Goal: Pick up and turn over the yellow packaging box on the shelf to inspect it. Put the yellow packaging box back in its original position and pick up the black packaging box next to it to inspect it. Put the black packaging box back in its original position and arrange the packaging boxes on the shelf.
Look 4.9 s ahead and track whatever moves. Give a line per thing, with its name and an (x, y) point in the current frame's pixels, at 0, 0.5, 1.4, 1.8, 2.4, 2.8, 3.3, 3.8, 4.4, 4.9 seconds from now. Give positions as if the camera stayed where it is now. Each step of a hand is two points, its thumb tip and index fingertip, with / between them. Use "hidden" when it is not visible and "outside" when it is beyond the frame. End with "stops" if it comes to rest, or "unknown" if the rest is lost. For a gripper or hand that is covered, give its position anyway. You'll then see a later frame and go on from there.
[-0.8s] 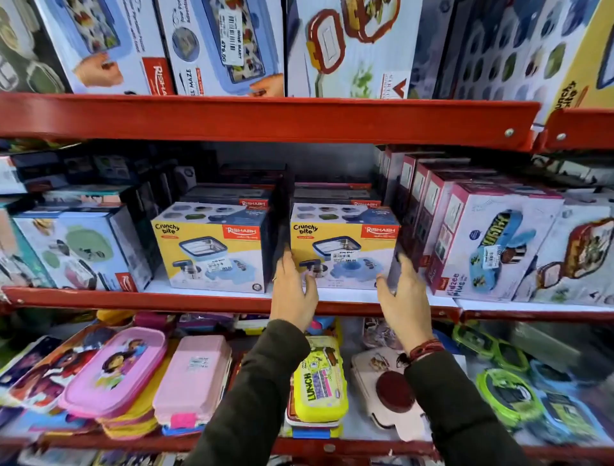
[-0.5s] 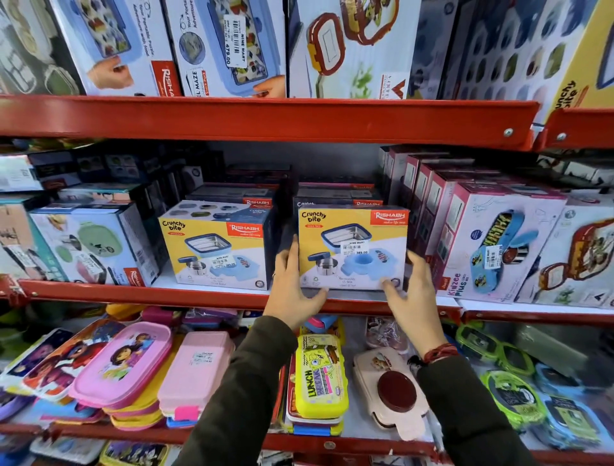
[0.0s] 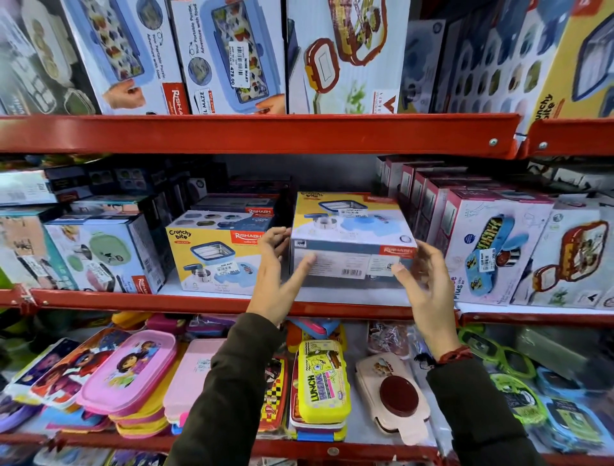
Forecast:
yellow and black Crunchy Bite box: (351, 235) (350, 240) (343, 253) stops
left hand: (312, 258)/(289, 231) (304, 261)/(288, 222) (306, 263)/(279, 240) (251, 253)/(237, 234) (174, 272)/(169, 253) (159, 271)/(146, 247) (164, 260)/(152, 233) (165, 244)/(166, 230) (129, 240)/(154, 228) (135, 255)/(138, 236)
right hand: (395, 267)/(407, 244) (389, 271)/(407, 242) (375, 267)/(400, 242) (288, 268)/(297, 245) (244, 298)/(267, 262) (245, 277)/(258, 247) (249, 266)/(260, 236) (250, 261)/(267, 235) (254, 259)/(263, 244) (266, 265)/(281, 247)

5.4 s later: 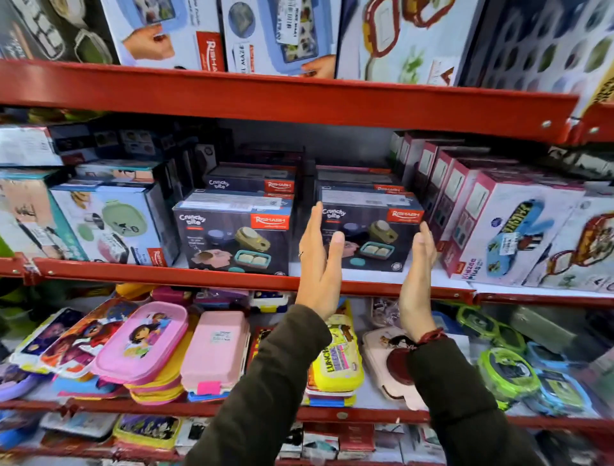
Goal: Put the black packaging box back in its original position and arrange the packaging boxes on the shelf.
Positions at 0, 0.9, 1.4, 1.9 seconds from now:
yellow and black Crunchy Bite box: (369, 231) (375, 241) (380, 244) (396, 246)
left hand: (336, 233)/(319, 205) (328, 238)/(317, 219) (321, 241)/(316, 223) (374, 185)/(376, 151)
right hand: (418, 237)/(423, 222) (440, 238)/(421, 230) (443, 236)/(424, 226) (446, 169)/(466, 139)

